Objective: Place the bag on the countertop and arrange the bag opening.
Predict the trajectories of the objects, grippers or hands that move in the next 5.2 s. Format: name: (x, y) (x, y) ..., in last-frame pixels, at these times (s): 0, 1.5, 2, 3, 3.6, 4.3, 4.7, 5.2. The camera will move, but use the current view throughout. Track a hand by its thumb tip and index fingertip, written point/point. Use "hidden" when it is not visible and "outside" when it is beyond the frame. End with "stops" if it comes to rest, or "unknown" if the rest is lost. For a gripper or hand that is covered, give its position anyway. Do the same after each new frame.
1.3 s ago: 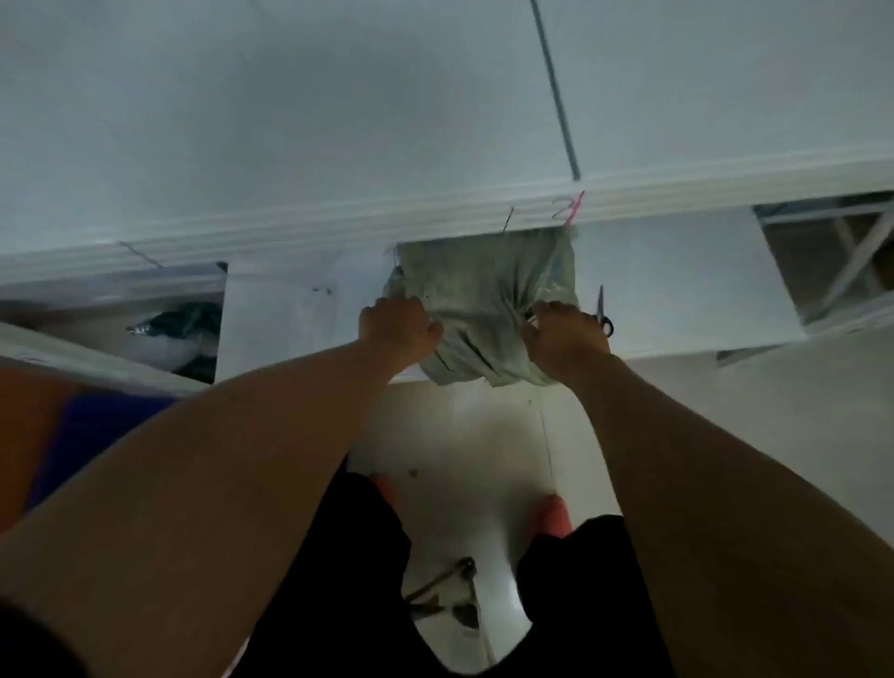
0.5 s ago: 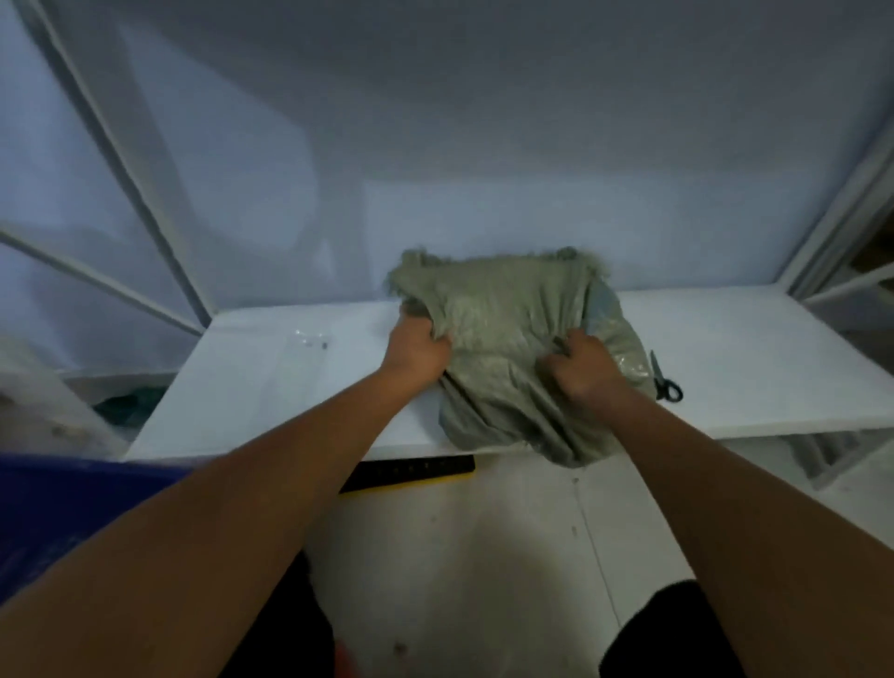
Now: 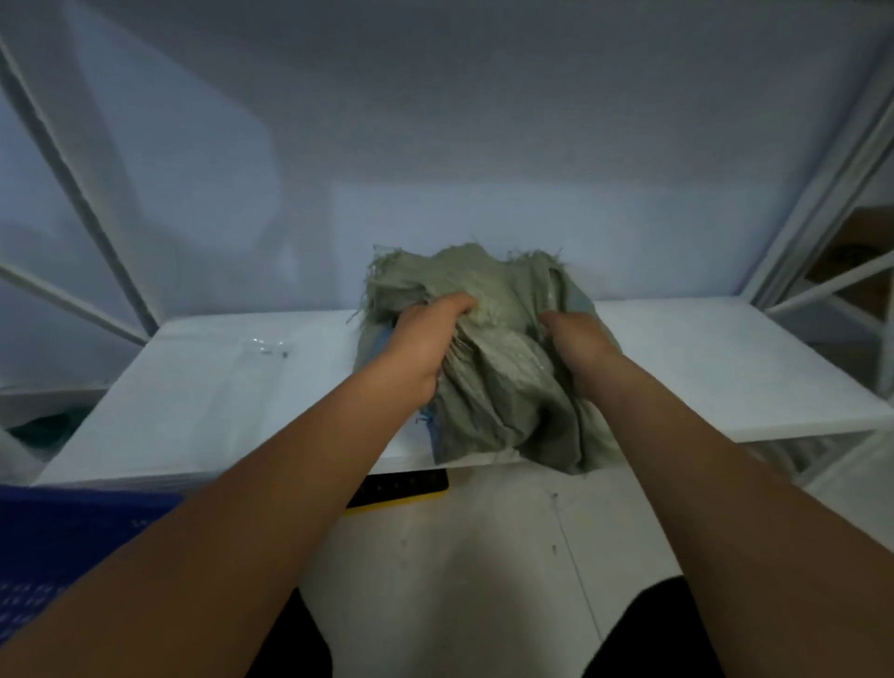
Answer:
green woven sack: (497, 355) (457, 341) (462, 352) (466, 361) (469, 355) (460, 357) (475, 366) (472, 359)
left hand: (475, 298)/(473, 308) (395, 317)/(397, 320) (387, 331)/(376, 336) (402, 324)/(389, 315) (394, 287)/(425, 293) (451, 310)/(477, 313) (514, 368)/(523, 379) (472, 314)/(460, 305)
right hand: (540, 316)/(546, 323) (487, 310)/(500, 286) (520, 321)/(537, 317) (522, 296)/(527, 296) (414, 327)/(380, 315) (432, 287)/(424, 297) (442, 302)/(426, 303) (438, 279)/(415, 298)

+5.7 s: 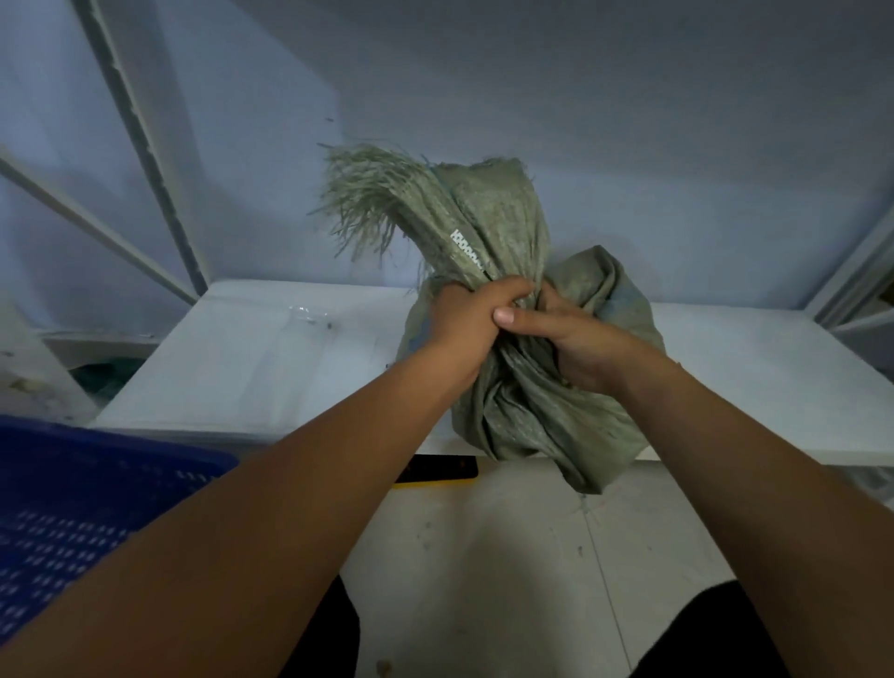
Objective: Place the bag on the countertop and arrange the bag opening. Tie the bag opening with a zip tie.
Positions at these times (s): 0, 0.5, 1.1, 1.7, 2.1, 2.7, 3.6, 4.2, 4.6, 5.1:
green woven sack: (525, 347) (526, 353) (527, 344) (535, 345) (531, 347) (529, 352) (534, 331) (572, 330) (590, 333) (557, 321)
white zip tie: hidden hidden hidden hidden hidden hidden (414, 285) (523, 286) (559, 304) (508, 298)
left hand: (529, 286)/(514, 287) (546, 300)/(536, 313) (511, 293)/(498, 272) (404, 344)/(400, 341) (372, 410)/(351, 409) (359, 407)/(347, 404) (389, 292)/(405, 294) (484, 307)/(502, 311) (530, 311)/(537, 320) (488, 288)/(493, 304)
right hand: (483, 318)/(484, 276) (487, 337)/(477, 313) (487, 316)/(486, 295) (510, 322)/(520, 312) (496, 325)/(511, 322) (493, 330)/(512, 327) (518, 297)/(533, 301) (556, 288)/(561, 282) (581, 286)/(584, 281) (532, 279)/(537, 278)

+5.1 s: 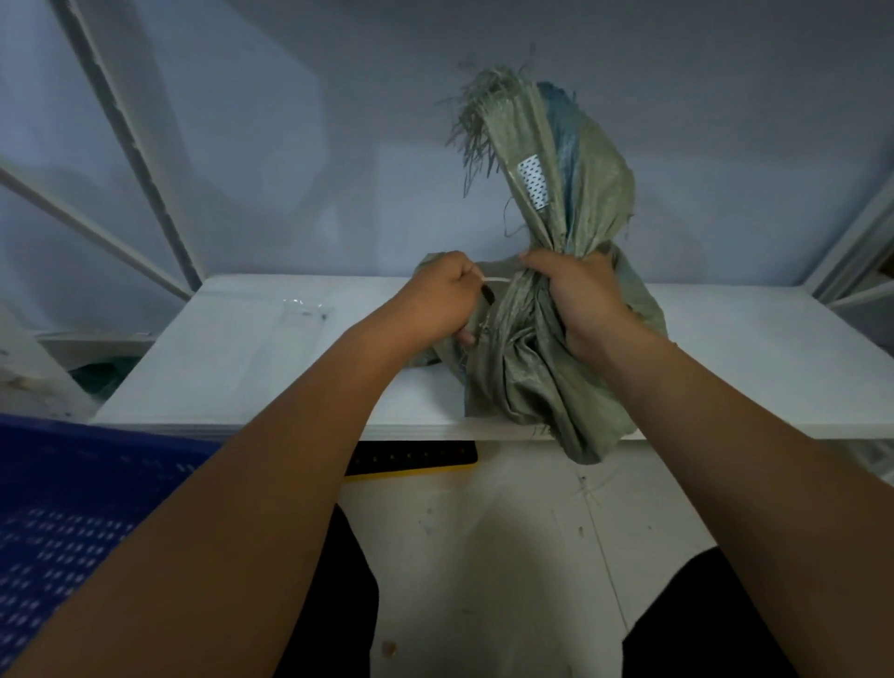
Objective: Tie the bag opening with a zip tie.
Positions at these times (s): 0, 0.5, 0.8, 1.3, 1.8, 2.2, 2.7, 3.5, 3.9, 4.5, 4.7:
white zip tie: (496, 280) (495, 298) (491, 304) (490, 297) (500, 294) (492, 291) (496, 264) (496, 292) (492, 272) (495, 265) (484, 257)
left hand: (475, 270)/(481, 286) (476, 294)/(489, 303) (475, 297)/(472, 312) (481, 292)/(461, 316) (496, 292)/(503, 287) (460, 290)/(476, 296) (464, 278)/(478, 266) (481, 300)/(483, 308) (489, 282)/(483, 284) (495, 266)/(501, 279) (494, 267)/(508, 290)
right hand: (518, 259)/(524, 258) (516, 267)/(524, 264) (514, 268)/(520, 264) (507, 269)/(512, 266) (520, 273)/(531, 270) (517, 271)/(526, 264) (515, 261)/(521, 251) (518, 259)/(520, 262) (512, 260)/(517, 256) (509, 256)/(513, 244) (512, 253)/(515, 238)

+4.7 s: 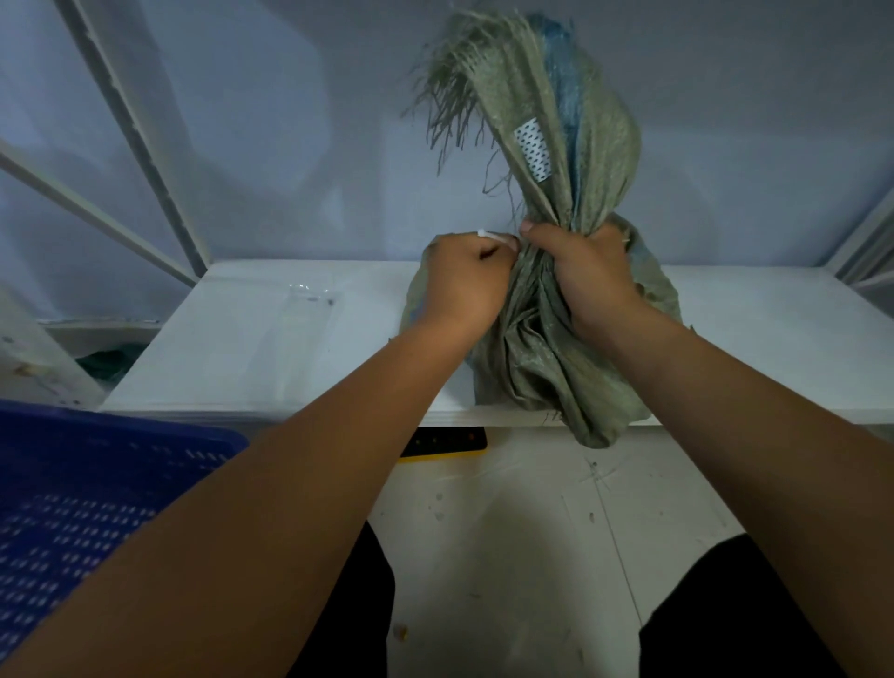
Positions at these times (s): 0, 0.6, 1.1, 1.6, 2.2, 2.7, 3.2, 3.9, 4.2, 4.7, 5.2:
green woven sack: (548, 280) (552, 288) (549, 287) (528, 291) (530, 292) (529, 299) (535, 313) (534, 310) (533, 313) (530, 316) (527, 317)
white zip tie: (496, 236) (510, 243) (526, 231) (543, 220) (574, 216) (496, 230) (503, 236) (500, 236) (493, 238) stops
left hand: (506, 247)/(521, 270) (543, 265)/(563, 259) (538, 242)/(551, 264) (481, 237)/(491, 244) (490, 243)/(500, 250) (490, 248)/(500, 263) (501, 263)/(505, 282) (493, 250)/(499, 280) (489, 258)/(493, 280) stops
right hand: (526, 231)/(528, 216) (511, 218)/(520, 230) (526, 193)/(537, 188) (592, 209)/(632, 120) (550, 218)/(537, 226) (531, 199)/(518, 182) (517, 217)/(509, 201) (521, 230)/(509, 223) (515, 238)/(508, 237) (509, 238)/(497, 237) (515, 237)/(508, 239)

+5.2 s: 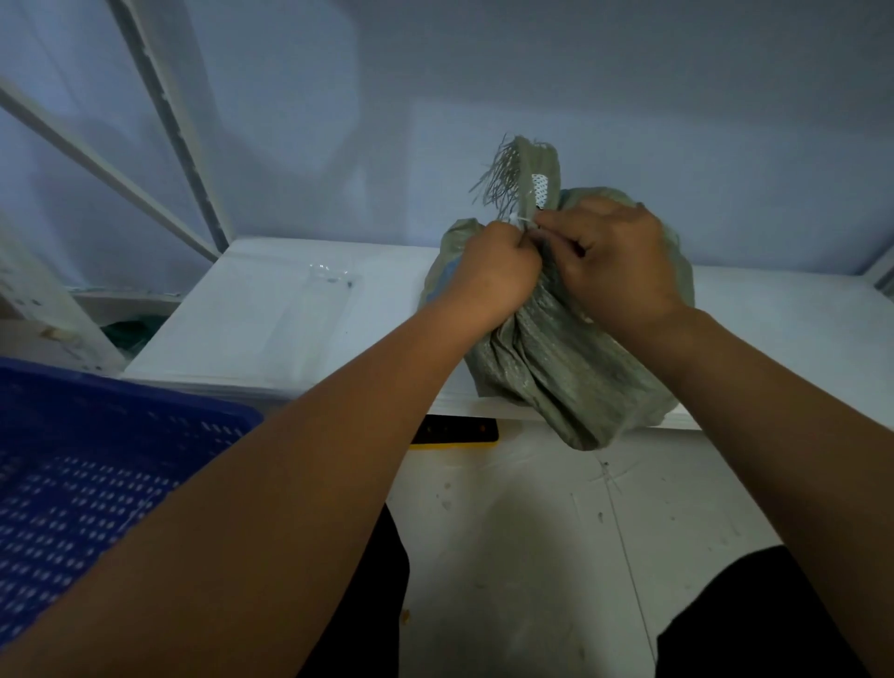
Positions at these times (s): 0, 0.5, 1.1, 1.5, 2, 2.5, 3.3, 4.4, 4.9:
green woven sack: (556, 308) (556, 315) (558, 318) (557, 313) (554, 305) (555, 310) (572, 316) (572, 292) (579, 293)
white zip tie: (525, 222) (530, 230) (530, 228) (530, 227) (535, 205) (540, 235) (585, 264) (558, 246) (559, 252)
left hand: (517, 245)/(521, 266) (521, 251)/(528, 272) (526, 262)/(533, 281) (519, 250)/(526, 269) (529, 200)/(550, 224) (514, 210)/(523, 241) (580, 265)/(583, 280) (544, 231)/(559, 246) (532, 245)/(542, 262)
right hand: (550, 224)/(542, 225) (552, 228)/(545, 236) (560, 237)/(534, 232) (548, 229)/(529, 214) (564, 221)/(538, 186) (562, 228)/(579, 285) (583, 231)/(564, 248) (566, 216)/(534, 228) (559, 249)/(577, 227)

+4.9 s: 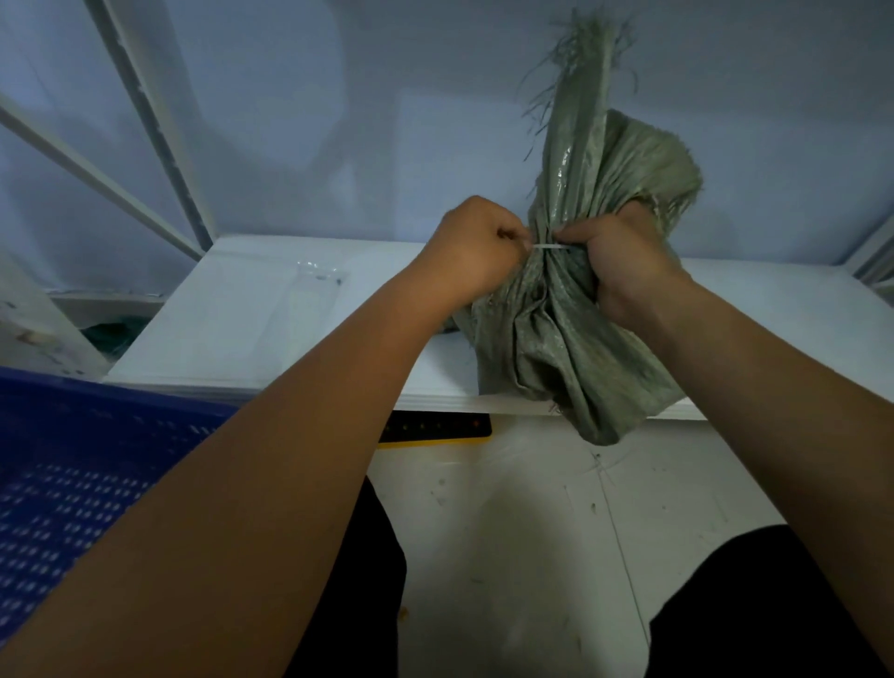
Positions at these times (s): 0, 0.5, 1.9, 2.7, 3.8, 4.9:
white zip tie: (550, 246) (554, 247) (536, 229) (544, 221) (524, 200) (560, 225)
left hand: (523, 239)/(533, 256) (523, 245)/(528, 255) (522, 222)/(521, 237) (532, 204)/(536, 234) (510, 210)/(521, 210) (515, 223)/(513, 242)
right hand: (550, 243)/(567, 221) (558, 233)/(576, 215) (540, 232)/(579, 179) (536, 226)/(574, 177) (523, 189)/(500, 218) (526, 227)/(559, 262)

